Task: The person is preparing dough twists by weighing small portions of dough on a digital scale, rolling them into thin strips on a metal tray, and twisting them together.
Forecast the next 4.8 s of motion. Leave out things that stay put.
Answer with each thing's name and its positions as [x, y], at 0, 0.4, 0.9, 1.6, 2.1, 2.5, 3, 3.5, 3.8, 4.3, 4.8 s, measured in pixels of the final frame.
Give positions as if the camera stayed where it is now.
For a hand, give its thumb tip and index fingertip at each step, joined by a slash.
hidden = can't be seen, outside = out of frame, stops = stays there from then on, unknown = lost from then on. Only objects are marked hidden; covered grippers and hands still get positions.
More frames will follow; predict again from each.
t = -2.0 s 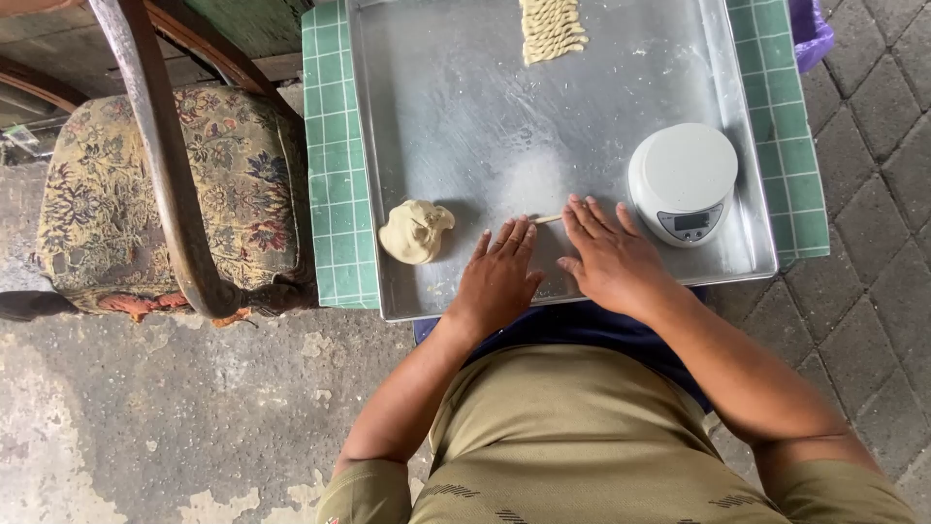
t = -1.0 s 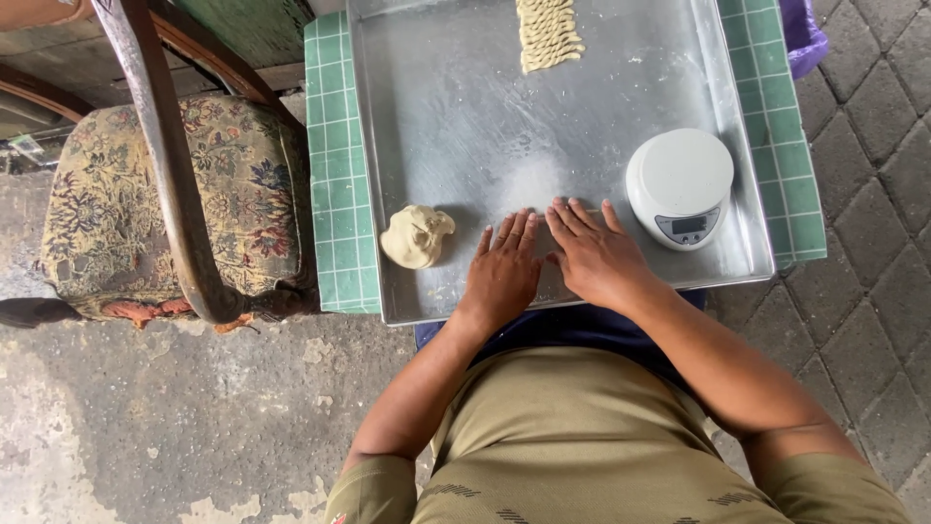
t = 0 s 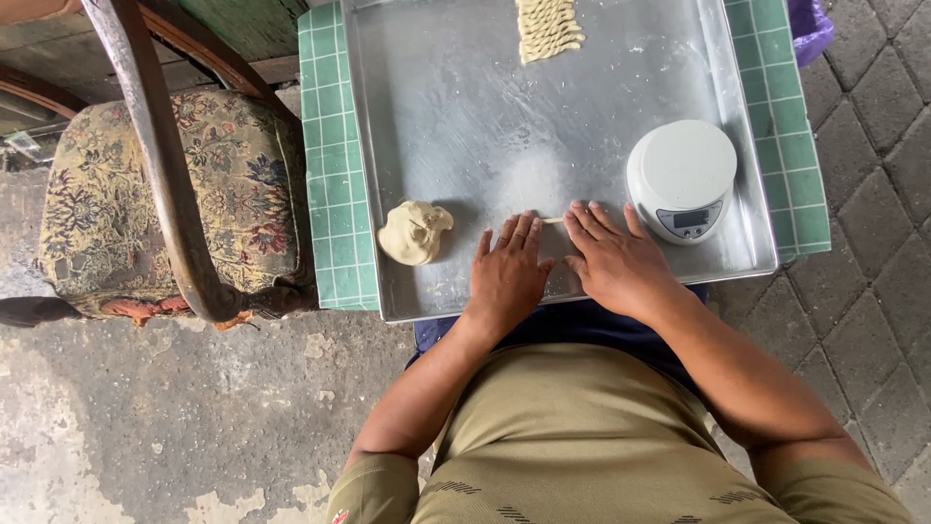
thin dough strip: [553, 220] [556, 219] [559, 225] [558, 232] [558, 230] [553, 238] [567, 242] [566, 239] [563, 249] stops
left hand: [554, 264]/[537, 222] [558, 270]/[536, 220] [561, 285]/[541, 231] [511, 258]/[509, 229] [534, 255]/[532, 253] [551, 257]/[553, 231] [558, 230]/[564, 227] [550, 240]/[551, 234] [549, 258]/[544, 256] [547, 257]/[544, 250] [540, 251]/[537, 250]
right hand: [563, 259]/[568, 218] [569, 257]/[575, 214] [575, 268]/[582, 224] [607, 243]/[601, 214] [585, 243]/[588, 231] [564, 248]/[562, 246] [572, 262]/[574, 253] [576, 256]/[581, 244] [579, 252]/[581, 244] [579, 247]/[581, 240] [579, 262]/[580, 246]

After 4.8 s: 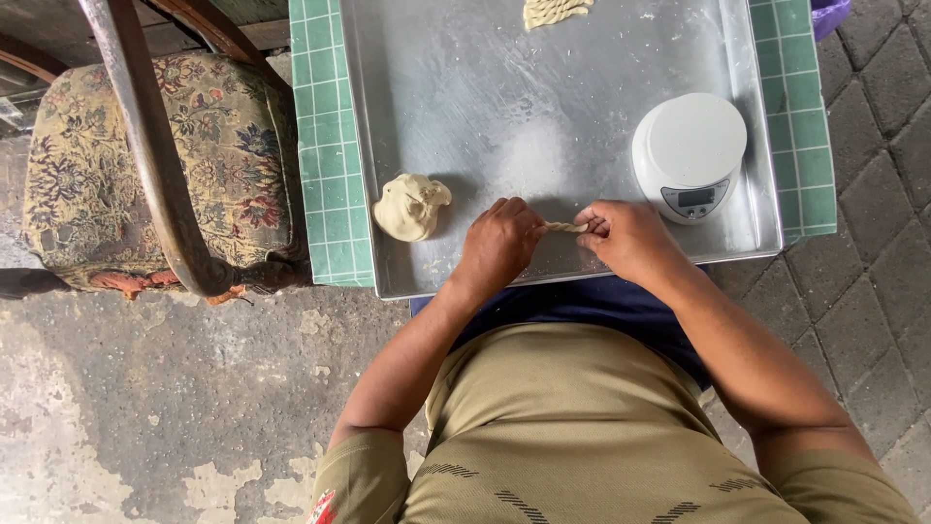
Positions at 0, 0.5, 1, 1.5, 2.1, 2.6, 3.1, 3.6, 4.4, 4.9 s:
thin dough strip: [561, 227] [559, 232] [558, 235] [554, 241] [560, 196] [564, 22] stops
left hand: [540, 230]/[537, 229] [535, 236]/[534, 234] [536, 244]/[533, 241] [534, 247]/[531, 244] [531, 199]/[530, 198] [523, 31]/[530, 43] [524, 32]/[519, 50] [525, 29]/[529, 40] [483, 153]/[470, 106] [444, 213]/[422, 174]
right hand: [579, 242]/[581, 226] [577, 231]/[581, 226] [579, 232]/[578, 222] [574, 247]/[580, 236] [583, 201]/[584, 198] [595, 12]/[591, 19] [591, 17]/[590, 16] [599, 13]/[595, 14] [536, 221]/[537, 196] [506, 288]/[503, 265]

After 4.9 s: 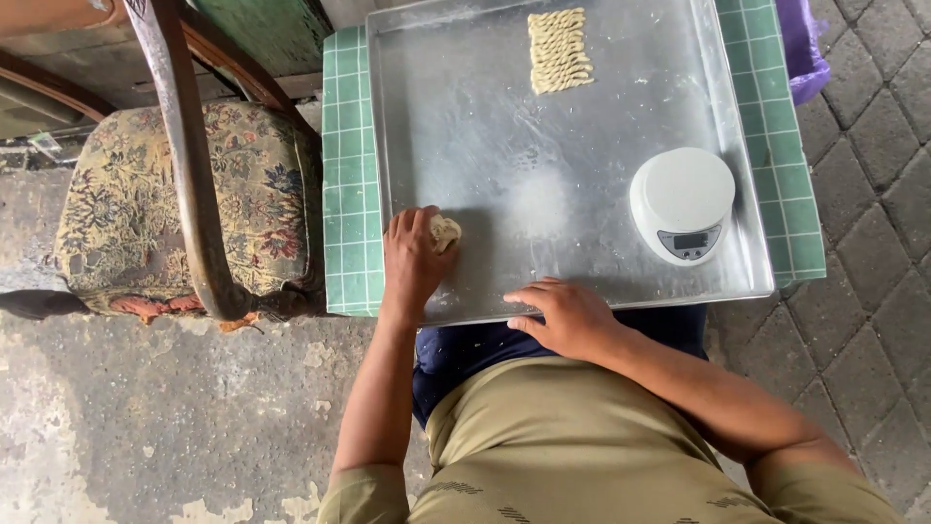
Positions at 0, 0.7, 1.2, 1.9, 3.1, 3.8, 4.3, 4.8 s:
small dough piece: hidden hidden [490, 250] [553, 259] [538, 263] [699, 175] [695, 189] [695, 189]
left hand: [455, 248]/[436, 211] [451, 241]/[443, 219] [452, 244]/[440, 221] [446, 237]/[438, 214] [539, 269]/[540, 265] [529, 265]/[533, 256] [535, 269]/[537, 261] [538, 271]/[538, 262]
right hand: [513, 319]/[510, 297] [456, 229]/[457, 230] [497, 247]/[490, 244] [557, 256]/[555, 245] [539, 266]/[540, 253] [697, 179]/[697, 174] [538, 313]/[543, 309] [537, 314]/[547, 312]

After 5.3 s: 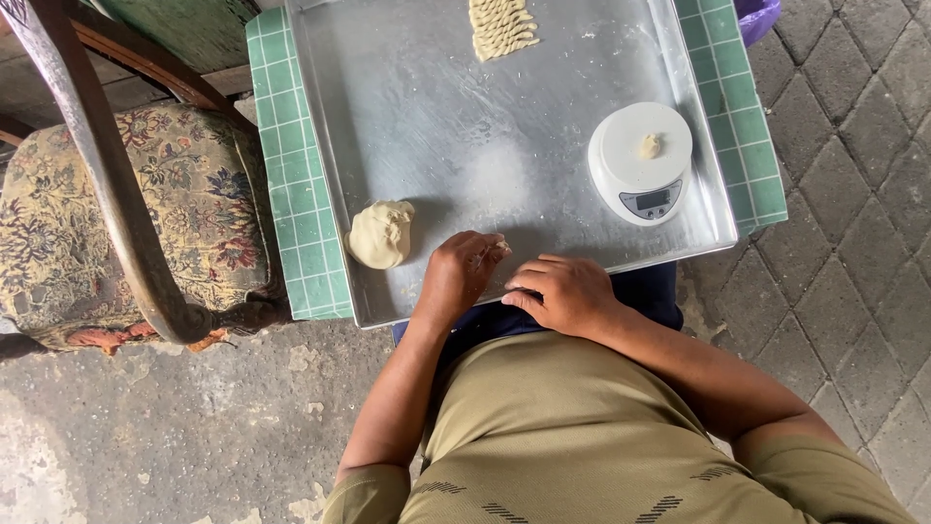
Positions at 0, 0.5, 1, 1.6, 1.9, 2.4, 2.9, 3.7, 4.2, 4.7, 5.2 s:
small dough piece: [652, 144] [648, 145] [644, 148] [544, 240] [548, 245] [556, 237] [648, 146] [654, 144] [654, 144] [567, 202] [524, 247]
left hand: [505, 249]/[503, 243] [408, 222]/[406, 217] [416, 239]/[406, 190] [548, 250]/[547, 231] [539, 249]/[540, 242] [510, 240]/[512, 236] [393, 224]/[392, 223] [387, 226]/[386, 191] [394, 232]/[386, 187] [508, 254]/[502, 224] [532, 252]/[523, 247]
right hand: [506, 294]/[518, 291] [649, 158]/[661, 144] [645, 156]/[655, 140] [552, 248]/[547, 233] [550, 253]/[544, 238] [554, 247]/[554, 234] [647, 149]/[649, 140] [700, 137]/[706, 129] [677, 142]/[689, 113] [562, 208]/[568, 198] [523, 241]/[518, 245]

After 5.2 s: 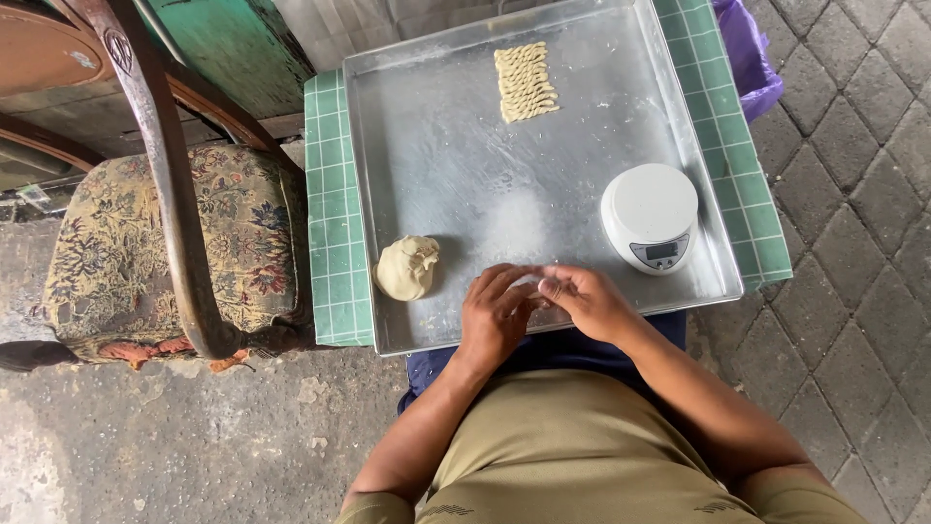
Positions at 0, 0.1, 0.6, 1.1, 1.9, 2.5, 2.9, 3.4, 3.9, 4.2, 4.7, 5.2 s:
left hand: [547, 291]/[539, 286] [544, 291]/[538, 288] [545, 292]/[535, 275] [539, 289]/[531, 266] [548, 301]/[538, 287] [542, 295]/[543, 283] [531, 287]/[531, 289] [544, 297]/[537, 274] [533, 290]/[526, 281] [540, 293]/[533, 283] [540, 302]/[525, 272] [533, 292]/[521, 295]
right hand: [539, 281]/[534, 285] [532, 285]/[527, 304] [531, 278]/[540, 301] [531, 287]/[540, 306] [537, 291]/[541, 316] [530, 286]/[536, 306] [517, 289]/[521, 286] [541, 278]/[551, 302] [526, 280]/[532, 297] [528, 277]/[530, 305] [527, 281]/[529, 304] [519, 291]/[529, 297]

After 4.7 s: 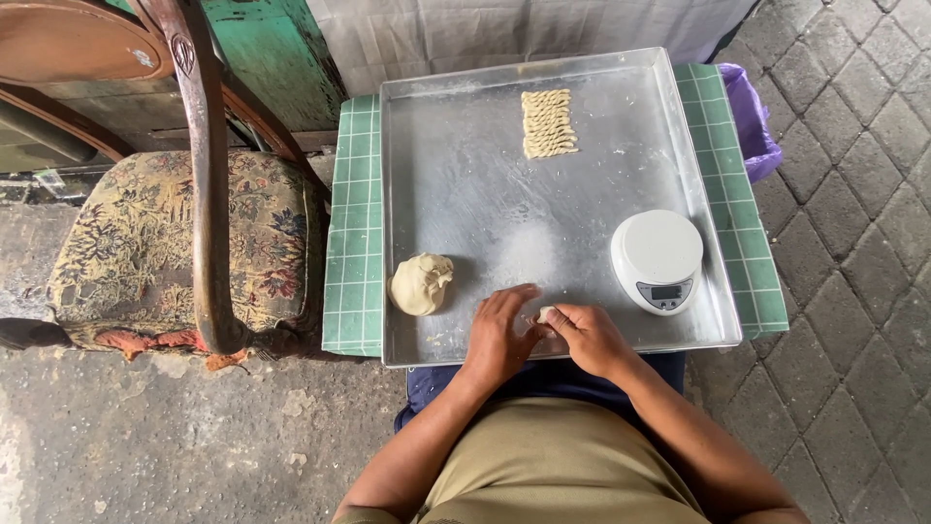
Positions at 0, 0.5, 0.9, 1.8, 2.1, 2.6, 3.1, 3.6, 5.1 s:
left hand: [548, 329]/[537, 298] [543, 318]/[531, 320] [546, 320]/[541, 316] [548, 320]/[545, 311] [545, 314]/[546, 309] [543, 313]/[543, 313] [464, 259]/[438, 231] [451, 271]/[448, 265] [453, 262]/[448, 258]
right hand: [538, 306]/[537, 330] [530, 316]/[538, 323] [537, 305]/[538, 317] [543, 306]/[543, 332] [536, 313]/[547, 328] [529, 311]/[539, 325] [551, 291]/[540, 260] [461, 225]/[481, 178] [465, 244]/[483, 191]

